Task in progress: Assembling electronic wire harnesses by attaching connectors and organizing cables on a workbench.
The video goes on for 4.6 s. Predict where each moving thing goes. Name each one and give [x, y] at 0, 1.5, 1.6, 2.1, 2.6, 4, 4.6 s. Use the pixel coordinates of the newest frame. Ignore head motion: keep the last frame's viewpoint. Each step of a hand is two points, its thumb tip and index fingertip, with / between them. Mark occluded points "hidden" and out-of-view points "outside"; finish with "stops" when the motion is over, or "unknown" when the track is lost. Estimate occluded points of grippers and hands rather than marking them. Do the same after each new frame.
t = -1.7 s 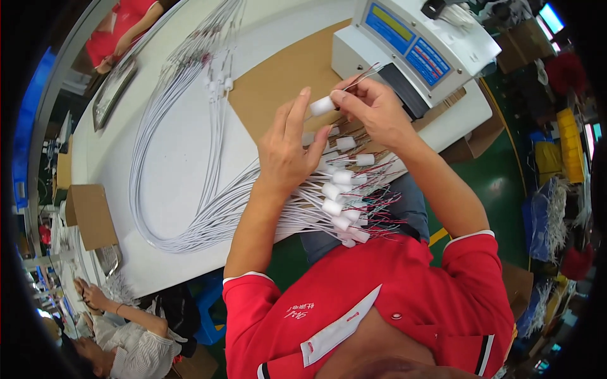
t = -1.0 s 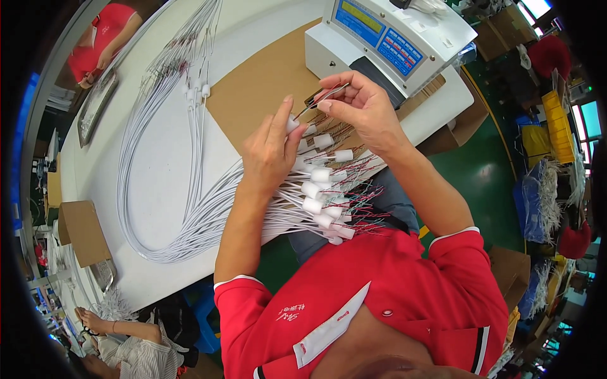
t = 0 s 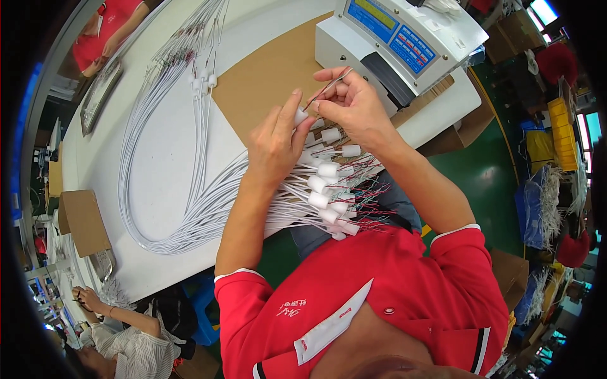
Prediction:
white cable with cylindrical connector: [300, 117] [283, 115] [276, 116] [275, 121] [284, 124] [254, 125] [254, 137]
left hand: [310, 119]/[299, 88] [293, 113]/[292, 102] [288, 111]/[289, 103] [295, 109]/[290, 109] [298, 116]/[291, 114] [258, 110]/[258, 108] [269, 117]/[271, 107]
right hand: [313, 104]/[316, 78] [334, 78]/[325, 66] [331, 84]/[324, 75] [314, 100]/[312, 78] [298, 115]/[295, 88] [300, 113]/[293, 89] [294, 120]/[294, 113]

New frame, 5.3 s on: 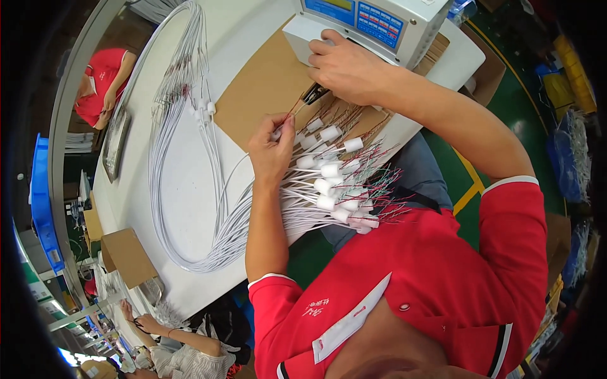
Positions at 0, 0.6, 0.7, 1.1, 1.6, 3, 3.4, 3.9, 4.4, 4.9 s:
left hand: [289, 119]/[288, 117] [290, 119]/[289, 117] [290, 117]/[289, 115] [290, 116]/[288, 114] [291, 116]/[289, 114] [272, 107]/[279, 109] [291, 116]/[292, 115] stops
right hand: [334, 82]/[326, 74] [329, 75]/[324, 74] [328, 75]/[324, 74] [336, 77]/[324, 72] [326, 65]/[310, 52] [338, 81]/[323, 70] [329, 74]/[325, 74] stops

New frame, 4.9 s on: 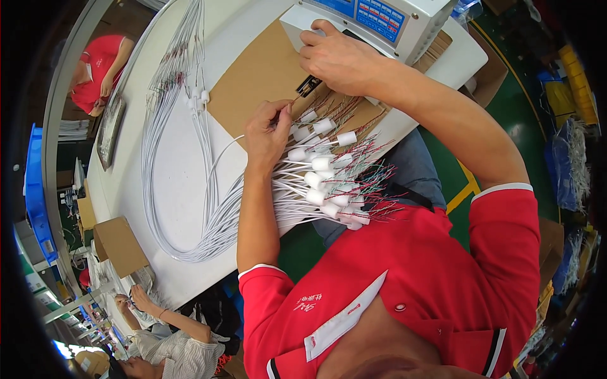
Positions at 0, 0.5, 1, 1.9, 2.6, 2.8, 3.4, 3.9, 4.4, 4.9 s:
white cable with cylindrical connector: [273, 121] [274, 122] [278, 121] [273, 126] [275, 136] [284, 133] stops
small bunch of white cables: [198, 99] [198, 99] [198, 99] [198, 99] [198, 99] [198, 99] [202, 103] [222, 105] [226, 99] [227, 98]
left hand: [289, 107]/[289, 103] [288, 107]/[288, 104] [291, 107]/[290, 103] [284, 126]/[279, 120] [295, 132]/[288, 117] [284, 120]/[274, 110] [221, 125]/[210, 125] [221, 130]/[220, 137] [212, 114]/[210, 120] [230, 113]/[219, 124]
right hand: [324, 66]/[319, 65] [326, 74]/[314, 60] [321, 69]/[308, 52] [325, 74]/[312, 56] [342, 68]/[326, 60] [340, 72]/[323, 60] [329, 77]/[316, 61] [298, 99]/[296, 80] [298, 87]/[297, 67] [295, 90]/[296, 69]

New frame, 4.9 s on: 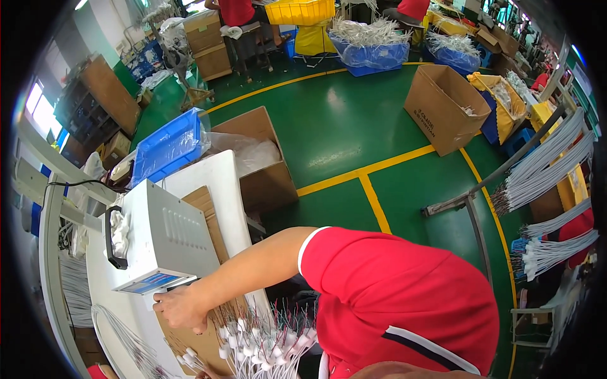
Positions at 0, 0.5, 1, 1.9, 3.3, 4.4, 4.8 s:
white cable with cylindrical connector: hidden hidden hidden [192, 356] [195, 345] [195, 350] [208, 355]
small bunch of white cables: [190, 358] [195, 369] [190, 354] stops
left hand: [201, 363]/[207, 372] outside outside [203, 366]/[205, 367] [206, 357]/[210, 360] [212, 351]/[194, 349] [206, 346]/[193, 346]
right hand: [200, 326]/[187, 316] [205, 338]/[189, 331] [189, 312]/[177, 312] [189, 310]/[176, 309] unknown

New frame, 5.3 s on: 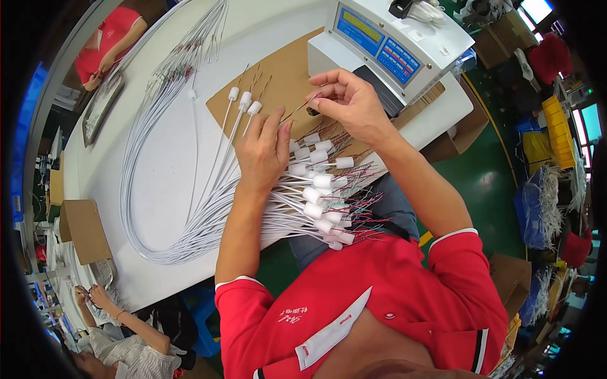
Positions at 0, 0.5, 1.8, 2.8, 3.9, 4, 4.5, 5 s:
white cable with cylindrical connector: [277, 126] [266, 127] [253, 123] [268, 137] [273, 137] [273, 137] [263, 138] [267, 136]
left hand: [287, 122]/[283, 109] [273, 123]/[275, 108] [252, 116]/[258, 117] [289, 128]/[286, 130] [291, 130]/[288, 128] [290, 129]/[287, 128] [281, 125]/[280, 123] [286, 124]/[285, 123]
right hand: [314, 103]/[311, 83] [303, 94]/[304, 82] [280, 106]/[278, 93] [290, 120]/[291, 95] [295, 119]/[293, 90] [302, 113]/[300, 83] [336, 99]/[327, 88] [334, 93]/[330, 92]

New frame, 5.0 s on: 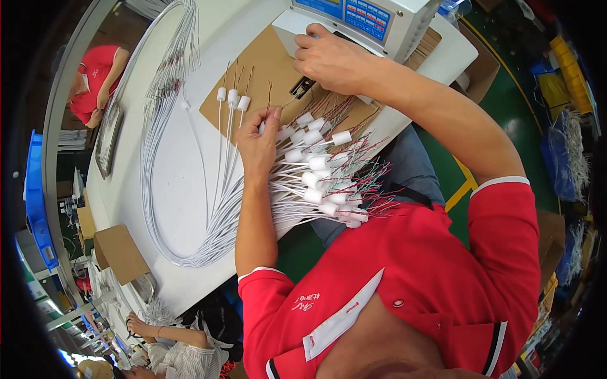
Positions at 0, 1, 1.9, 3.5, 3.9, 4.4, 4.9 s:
white cable with cylindrical connector: [262, 127] [262, 127] [245, 119] [243, 119] [241, 116] [252, 116] [255, 115]
left hand: [277, 112]/[277, 110] [274, 113]/[273, 109] [261, 104]/[260, 107] [254, 103]/[254, 106] [250, 101]/[248, 104] [264, 103]/[260, 102] [267, 102]/[264, 102]
right hand: [317, 68]/[313, 68] [314, 61]/[301, 48] [304, 85]/[300, 67] [302, 93]/[294, 73] [301, 92]/[294, 73] [302, 82]/[298, 72] [302, 78]/[301, 72]

